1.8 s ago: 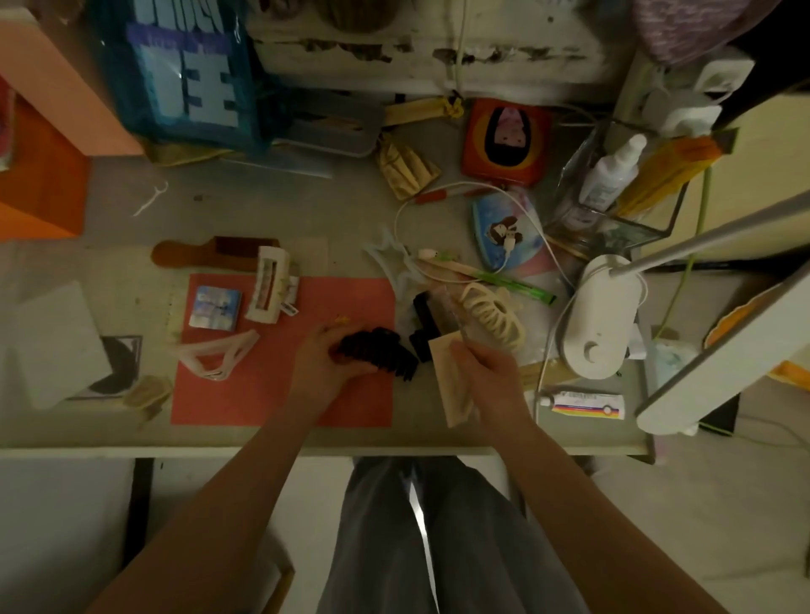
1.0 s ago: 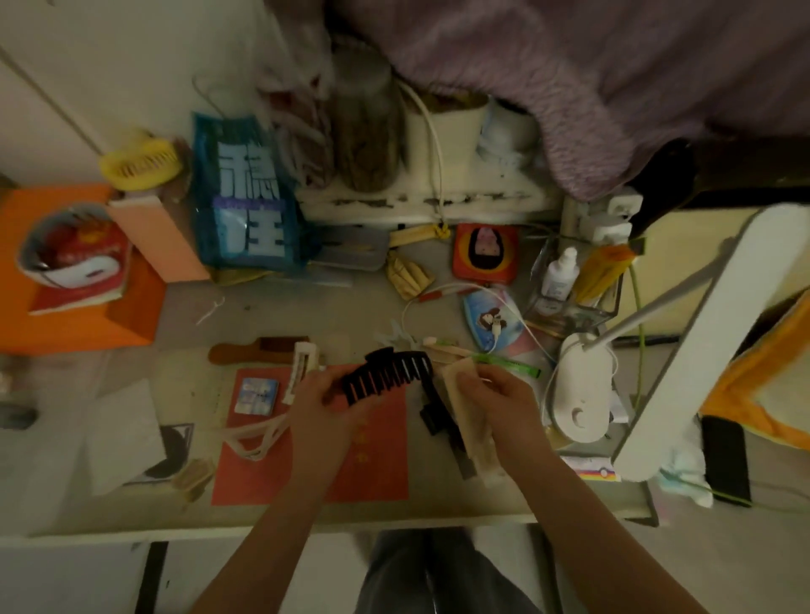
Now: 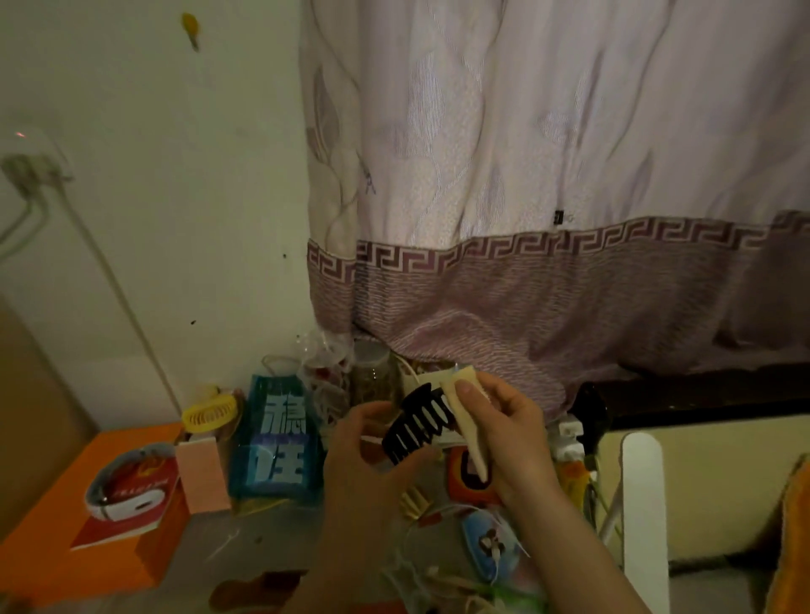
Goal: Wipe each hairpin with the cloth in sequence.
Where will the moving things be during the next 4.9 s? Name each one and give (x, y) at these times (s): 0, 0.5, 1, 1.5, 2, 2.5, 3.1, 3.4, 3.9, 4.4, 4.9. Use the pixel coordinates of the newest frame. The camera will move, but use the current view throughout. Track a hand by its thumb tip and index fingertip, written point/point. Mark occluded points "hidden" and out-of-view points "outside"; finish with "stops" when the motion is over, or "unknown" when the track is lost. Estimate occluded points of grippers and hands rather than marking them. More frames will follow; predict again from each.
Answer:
black claw hair clip: (419, 423) (443, 387) (448, 355) (435, 332) (411, 310) (425, 337) (408, 317) (395, 299) (379, 266) (430, 290) (411, 267)
folded cream cloth: (467, 413) (477, 344) (472, 315) (458, 330) (439, 346) (445, 326) (431, 334) (420, 345) (438, 297) (440, 253) (472, 268)
left hand: (435, 445)/(400, 408) (434, 364)/(442, 350) (434, 348)/(432, 328) (420, 335)/(417, 317) (402, 331)/(402, 307) (413, 354)/(417, 319) (406, 341)/(401, 310) (395, 322)/(395, 294) (367, 288)/(365, 265) (413, 302)/(413, 267) (419, 309)/(410, 237)
right hand: (456, 385)/(455, 375) (460, 314)/(450, 312) (461, 270)/(444, 279) (441, 303)/(440, 281) (426, 333)/(407, 309) (431, 306)/(429, 286) (413, 321)/(418, 291) (403, 333)/(401, 305) (429, 274)/(414, 268) (440, 233)/(434, 207) (466, 231)/(448, 222)

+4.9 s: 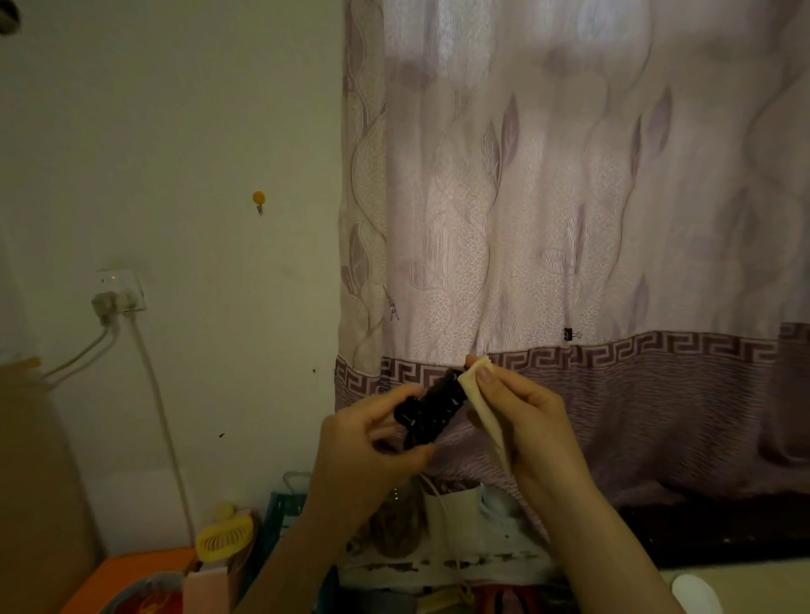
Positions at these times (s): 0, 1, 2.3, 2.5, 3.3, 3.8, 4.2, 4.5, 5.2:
black claw hair clip: (433, 409) (441, 343) (430, 370) (452, 366) (449, 342) (456, 369) (449, 391) (445, 402) (440, 442)
folded cream cloth: (486, 406) (492, 387) (455, 385) (462, 353) (477, 361) (490, 380) (494, 367) (478, 380) (484, 430)
left hand: (441, 448)/(432, 383) (422, 366)/(403, 337) (435, 386)/(427, 341) (448, 379)/(442, 332) (447, 354)/(443, 316) (454, 383)/(449, 331) (457, 423)/(452, 358) (473, 431)/(460, 364) (440, 451)/(430, 405)
right hand: (479, 374)/(463, 365) (493, 348)/(475, 344) (443, 366)/(445, 332) (456, 330)/(457, 319) (466, 334)/(453, 330) (484, 342)/(470, 339) (483, 330)/(470, 330) (465, 352)/(455, 345) (481, 386)/(462, 398)

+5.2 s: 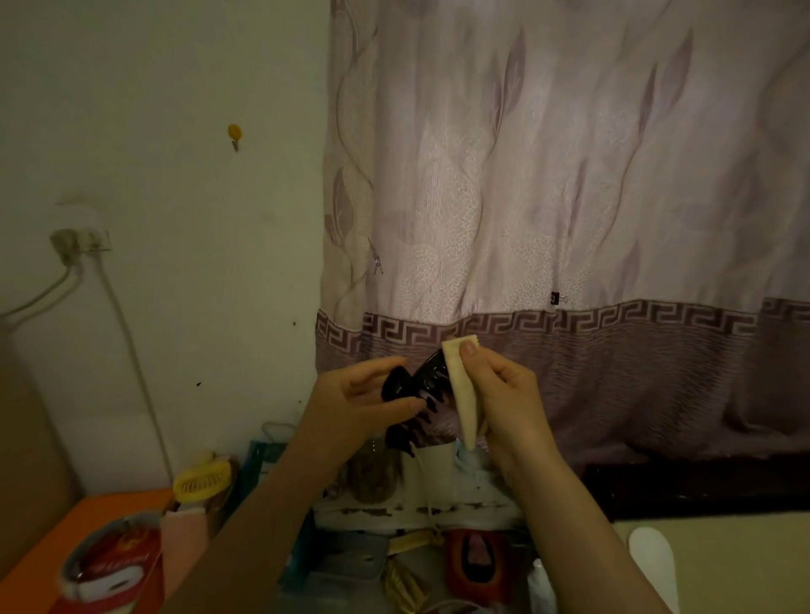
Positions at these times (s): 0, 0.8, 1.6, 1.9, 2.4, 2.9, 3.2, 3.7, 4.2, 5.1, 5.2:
black claw hair clip: (416, 398) (358, 601) outside outside outside outside outside outside outside hidden hidden
black and clear rectangular hair clip: hidden outside outside outside outside outside outside outside outside (417, 422) (421, 393)
folded cream cloth: (462, 387) (387, 585) outside outside outside outside outside outside outside (453, 464) (456, 436)
left hand: (415, 407)/(408, 360) (339, 593)/(341, 569) outside outside outside outside outside outside outside (404, 441)/(392, 384) (405, 405)/(393, 350)
right hand: (463, 343)/(442, 354) (384, 541)/(372, 568) outside outside outside outside outside outside outside (437, 423)/(424, 418) (444, 400)/(431, 388)

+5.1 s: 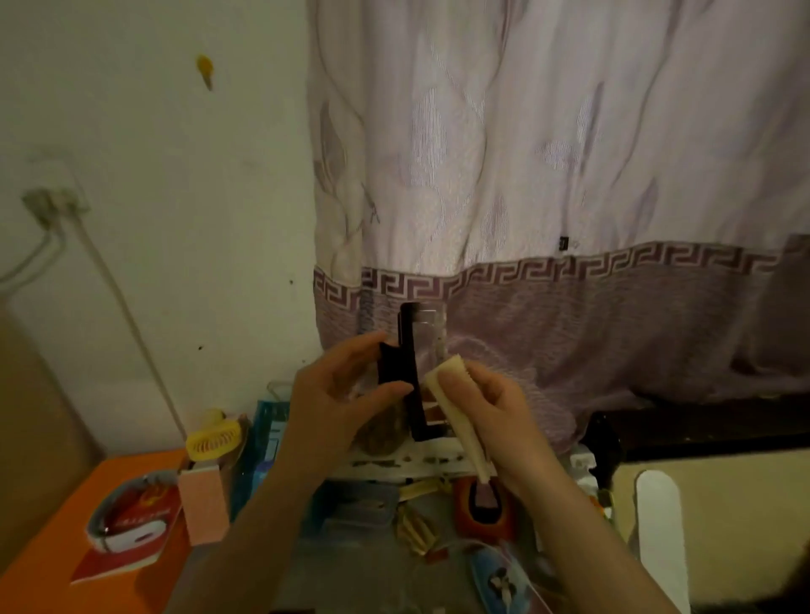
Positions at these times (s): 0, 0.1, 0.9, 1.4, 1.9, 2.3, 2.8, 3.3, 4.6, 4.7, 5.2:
black and clear rectangular hair clip: (420, 371) (424, 340) (457, 231) (461, 239) (448, 266) (432, 269) (415, 238) (462, 186) (471, 275) (470, 285) (466, 308)
folded cream cloth: (459, 413) (462, 385) (493, 291) (495, 257) (510, 232) (519, 226) (525, 254) (543, 253) (514, 288) (515, 288) (505, 258)
left hand: (406, 391)/(392, 333) (406, 354)/(391, 296) (417, 232)/(422, 209) (424, 239)/(429, 217) (412, 255)/(416, 234) (400, 236)/(416, 212) (435, 170)/(442, 159) (445, 181)/(408, 109) (444, 263)/(454, 199) (448, 270)/(459, 208) (441, 278)/(448, 220)
right hand: (442, 372)/(428, 368) (448, 347)/(434, 336) (472, 240)/(492, 266) (492, 204)/(490, 230) (504, 170)/(506, 205) (494, 178)/(497, 194) (503, 194)/(473, 187) (549, 186)/(522, 181) (495, 243)/(488, 226) (487, 241)/(485, 221) (484, 255)/(488, 214)

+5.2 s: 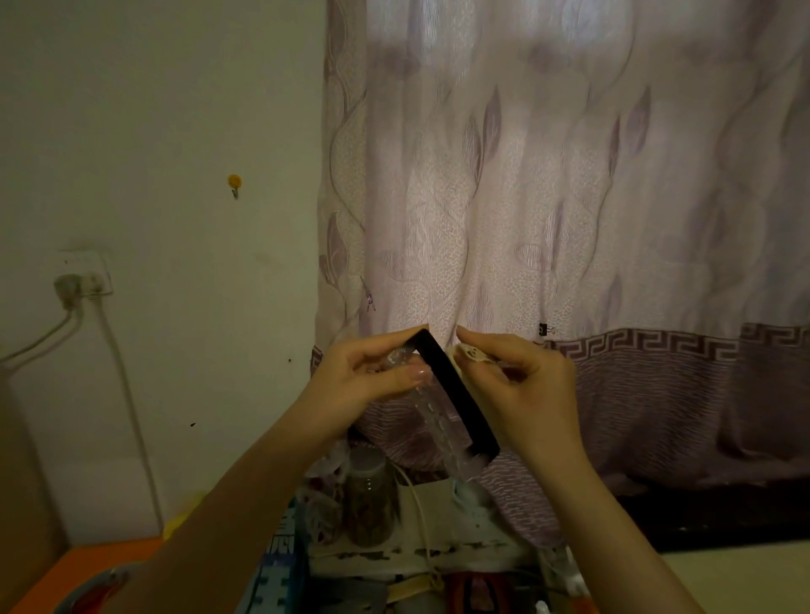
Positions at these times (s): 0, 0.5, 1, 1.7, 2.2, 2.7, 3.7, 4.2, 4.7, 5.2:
black and clear rectangular hair clip: (445, 401) (436, 398) (422, 394) (426, 398) (414, 431) (418, 432) (422, 433) (431, 422) (426, 424) (439, 434)
folded cream cloth: (477, 358) (483, 397) (507, 444) (487, 453) (483, 458) (493, 445) (486, 460) (485, 460) (479, 468) (491, 475)
left hand: (423, 376)/(430, 326) (407, 380)/(414, 330) (388, 379)/(392, 333) (405, 383)/(397, 343) (453, 420)/(460, 373) (440, 422)/(455, 381) (445, 462)/(443, 385) (429, 406)/(399, 380) (426, 402)/(396, 379) (436, 423)/(419, 390)
right hand: (461, 355)/(462, 322) (465, 384)/(480, 374) (491, 400)/(484, 407) (474, 417)/(469, 408) (462, 434)/(454, 427) (481, 418)/(469, 414) (471, 423)/(456, 416) (476, 429)/(479, 414) (473, 443)/(466, 425) (471, 445)/(461, 431)

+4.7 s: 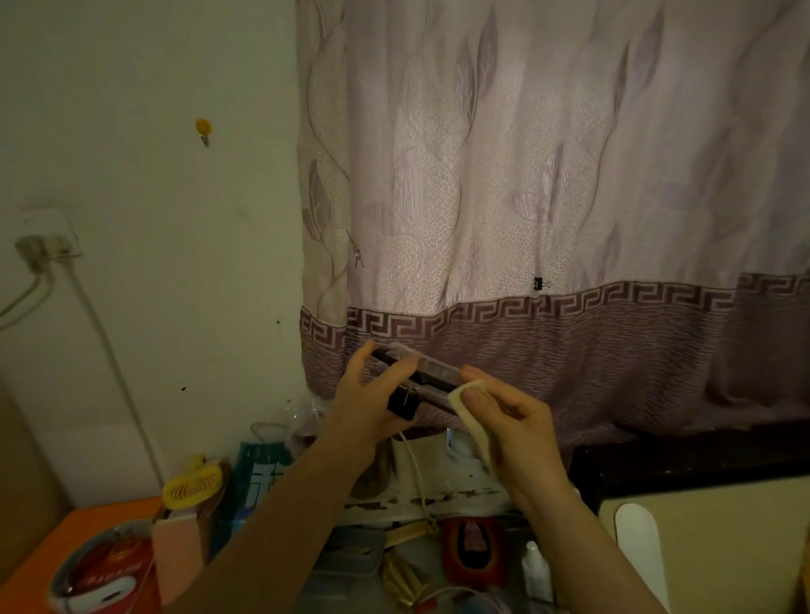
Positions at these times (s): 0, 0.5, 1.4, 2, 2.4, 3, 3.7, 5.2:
black and clear rectangular hair clip: (418, 379) (432, 389) (461, 451) (449, 421) (452, 421) (462, 458) (451, 449) (439, 501)
folded cream cloth: (473, 420) (486, 427) (465, 405) (484, 436) (501, 475) (495, 415) (478, 421) (474, 515)
left hand: (418, 357)/(386, 335) (428, 377)/(410, 344) (447, 442)/(454, 375) (434, 426)/(436, 362) (440, 426)/(435, 358) (430, 452)/(444, 378) (428, 424)/(446, 390) (403, 445)/(412, 449)
right hand: (467, 396)/(460, 378) (464, 398)/(454, 385) (449, 378)/(444, 372) (469, 396)/(451, 388) (488, 438)/(475, 427) (492, 374)/(458, 370) (463, 384)/(439, 380) (442, 511)/(462, 502)

